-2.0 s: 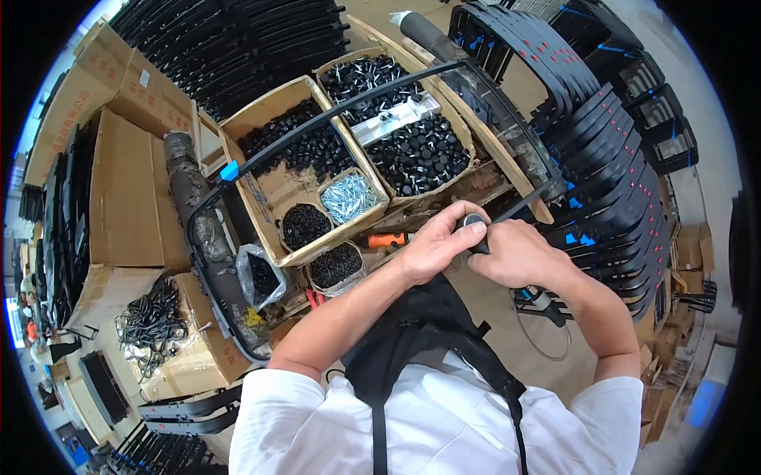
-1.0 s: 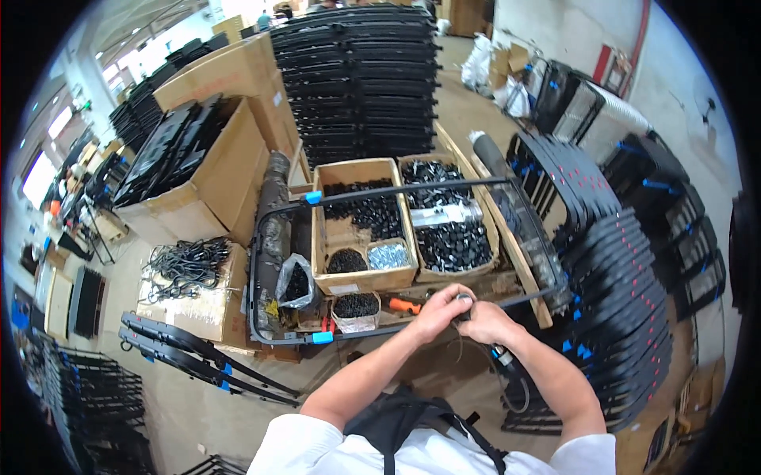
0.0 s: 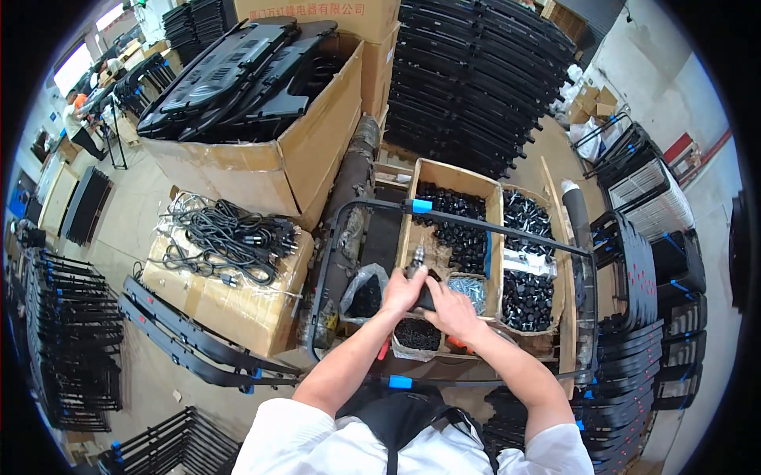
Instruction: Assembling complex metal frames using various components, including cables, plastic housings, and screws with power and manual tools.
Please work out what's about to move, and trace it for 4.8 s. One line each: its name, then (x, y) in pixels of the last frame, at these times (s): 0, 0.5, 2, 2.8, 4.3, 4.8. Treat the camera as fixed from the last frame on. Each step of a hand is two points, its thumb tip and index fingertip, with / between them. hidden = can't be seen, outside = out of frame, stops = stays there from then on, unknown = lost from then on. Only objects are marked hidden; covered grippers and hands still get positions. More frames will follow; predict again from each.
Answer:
pneumatic drill: (421, 285) (406, 276) (400, 264) (415, 272) (416, 259) (416, 265)
left hand: (425, 268)/(409, 277) (406, 253)/(390, 263) (407, 248)/(383, 252) (421, 257)/(398, 258) (425, 245)/(402, 246) (425, 251)/(403, 250)
right hand: (428, 312)/(432, 280) (411, 294)/(417, 265) (405, 287)/(409, 265) (422, 293)/(429, 268) (423, 283)/(428, 256) (423, 288)/(426, 265)

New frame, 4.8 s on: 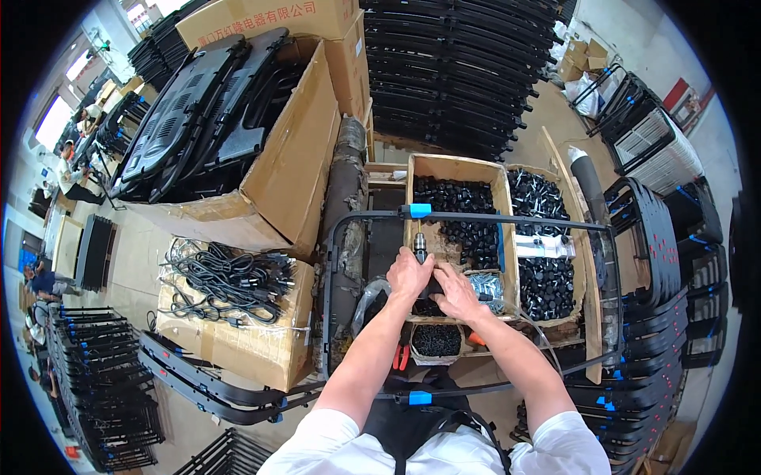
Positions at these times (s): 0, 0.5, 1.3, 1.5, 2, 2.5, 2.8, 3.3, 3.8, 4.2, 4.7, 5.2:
pneumatic drill: (424, 273) (423, 290) (412, 437) (406, 433) (404, 428) (402, 424) (401, 427) (401, 433) (415, 434) (414, 433) (415, 428) (416, 425)
left hand: (432, 257)/(408, 258) (435, 273)/(410, 273) (412, 424)/(410, 428) (407, 419)/(404, 422) (405, 412)/(400, 415) (406, 407)/(399, 410) (405, 411)/(398, 412) (405, 418)/(399, 417) (421, 417)/(414, 420) (420, 416)/(412, 420) (419, 410)/(411, 412) (420, 407)/(411, 407)
right hand: (435, 296)/(434, 272) (439, 313)/(438, 286) (423, 453)/(421, 430) (415, 448)/(416, 424) (412, 446)/(415, 417) (412, 443)/(413, 424) (410, 445)/(411, 429) (411, 453)/(410, 435) (425, 449)/(429, 426) (424, 449)/(430, 426) (425, 447)/(433, 418) (427, 444)/(437, 413)

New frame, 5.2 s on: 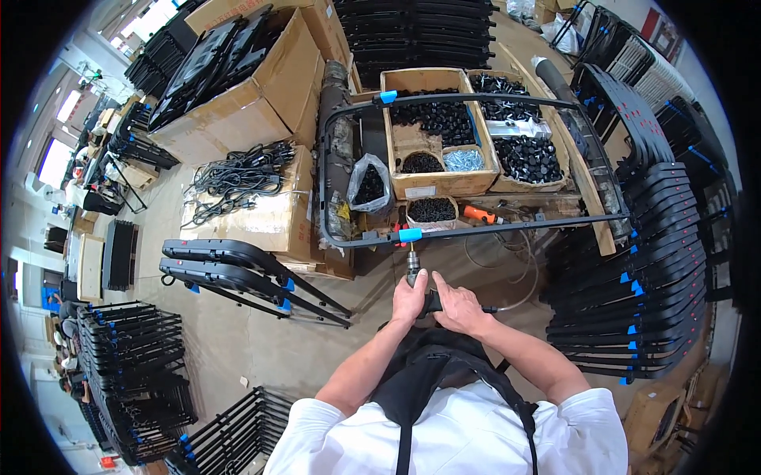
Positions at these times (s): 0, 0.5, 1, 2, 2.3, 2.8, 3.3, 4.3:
pneumatic drill: (423, 294) (423, 293) (422, 301) (553, 231) (553, 221) hidden hidden (559, 219)
black knob bolt: hidden hidden hidden hidden hidden (549, 120) (568, 100) (569, 106)
black knob bolt: hidden hidden hidden hidden hidden hidden (546, 162) (626, 224)
left hand: (424, 271)/(418, 282) (426, 270)/(419, 280) (426, 281)/(423, 289) (522, 180)/(521, 181) (526, 175)/(525, 166) (549, 120)/(548, 119) (569, 105)/(569, 100) (568, 108)/(572, 107)
right hand: (438, 316)/(441, 272) (442, 310)/(433, 290) (444, 319)/(432, 296) (547, 255)/(557, 238) (557, 237)/(561, 222) (556, 180)/(556, 181) (548, 166)/(547, 162) (626, 230)/(629, 222)

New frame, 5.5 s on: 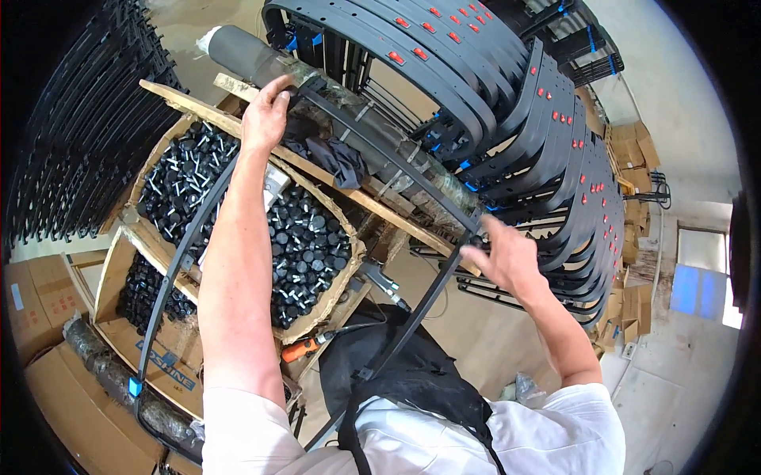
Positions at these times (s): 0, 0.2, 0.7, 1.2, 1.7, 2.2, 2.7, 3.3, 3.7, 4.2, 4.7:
black knob bolt: (289, 95) (296, 93) (316, 84) (301, 99) (317, 88) (305, 84) hidden hidden hidden hidden hidden
black knob bolt: hidden hidden hidden hidden hidden hidden hidden (245, 370) (285, 387) (302, 427) (322, 424)
black knob bolt: hidden hidden hidden hidden hidden hidden hidden (201, 135) (171, 265) (170, 250) (166, 253)
left hand: (293, 90)/(293, 79) (299, 92)/(298, 83) (319, 92)/(291, 65) (279, 86)/(246, 67) (314, 86)/(298, 93) (312, 95)/(302, 89) (195, 197)/(188, 191) (240, 373)/(240, 357) (285, 395)/(278, 376) (306, 432)/(296, 416) (331, 430)/(315, 415)
right hand: (468, 256)/(490, 242) (484, 261)/(494, 245) (485, 261)/(491, 248) (474, 254)/(484, 244) (473, 241)/(490, 246) (474, 238)/(490, 240) (406, 216)/(417, 212) (200, 142)/(197, 135) (180, 264)/(164, 262) (176, 259)/(167, 246) (164, 263)/(178, 247)

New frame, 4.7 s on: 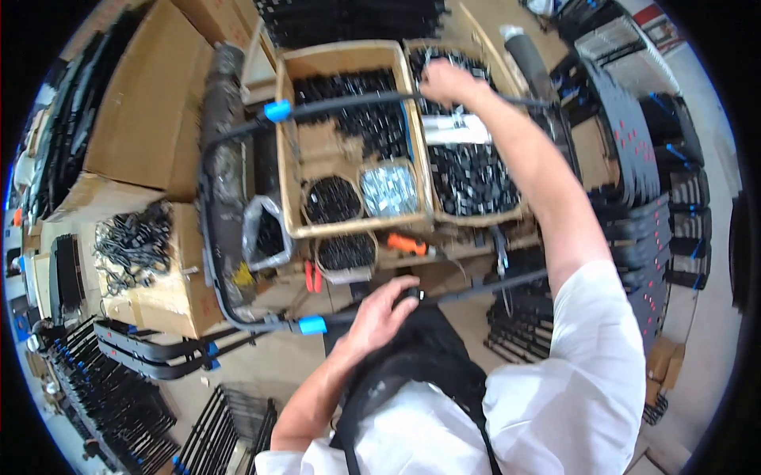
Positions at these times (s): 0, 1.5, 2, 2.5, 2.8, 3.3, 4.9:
black knob bolt: (410, 293) (467, 289) (470, 292) (469, 291) (472, 293) (467, 292) hidden
left hand: (414, 304)/(412, 281) (467, 302)/(470, 295) (466, 307)/(475, 296) (470, 309)/(475, 291) (481, 307)/(480, 294) (470, 307)/(474, 293) (63, 280)/(63, 288)
right hand: (419, 87)/(434, 93) (417, 80)/(435, 75) (447, 85)/(444, 82) (442, 80)/(443, 77) (440, 81)/(441, 79) (437, 86)/(429, 82) (498, 297)/(504, 280)

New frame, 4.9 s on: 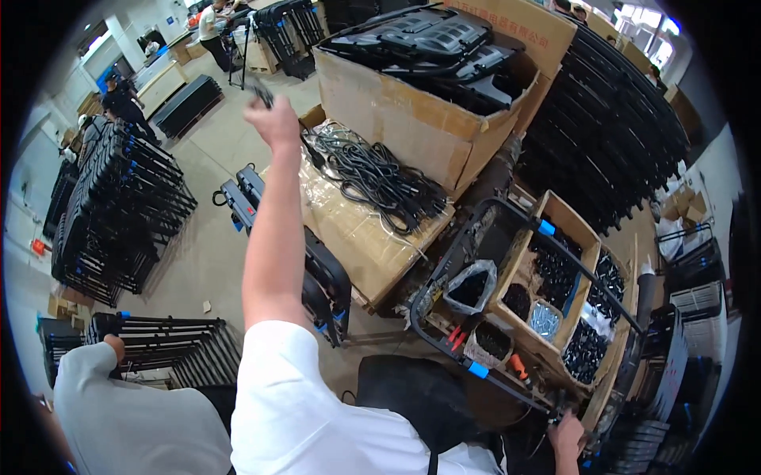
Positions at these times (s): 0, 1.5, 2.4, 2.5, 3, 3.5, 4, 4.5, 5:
black power cord with exposed wires: (262, 97) (492, 363) (522, 405) (523, 410) (488, 423) (463, 420) (441, 390) (432, 385) (418, 377)
left hand: (294, 105)/(275, 107) (479, 381)/(484, 366) (490, 383)/(504, 350) (501, 401)/(517, 363) (466, 403)/(461, 393) (446, 380)/(443, 372) (432, 374)/(430, 368) (428, 382)/(431, 378) (420, 350)/(419, 355)
right hand: (550, 432)/(560, 424) (545, 398)/(553, 404) (521, 420)/(510, 416) (523, 426)/(511, 422) (491, 433)/(494, 428) (467, 429)/(470, 424) (442, 399)/(447, 378) (427, 393)/(421, 395) (419, 382)/(417, 392)

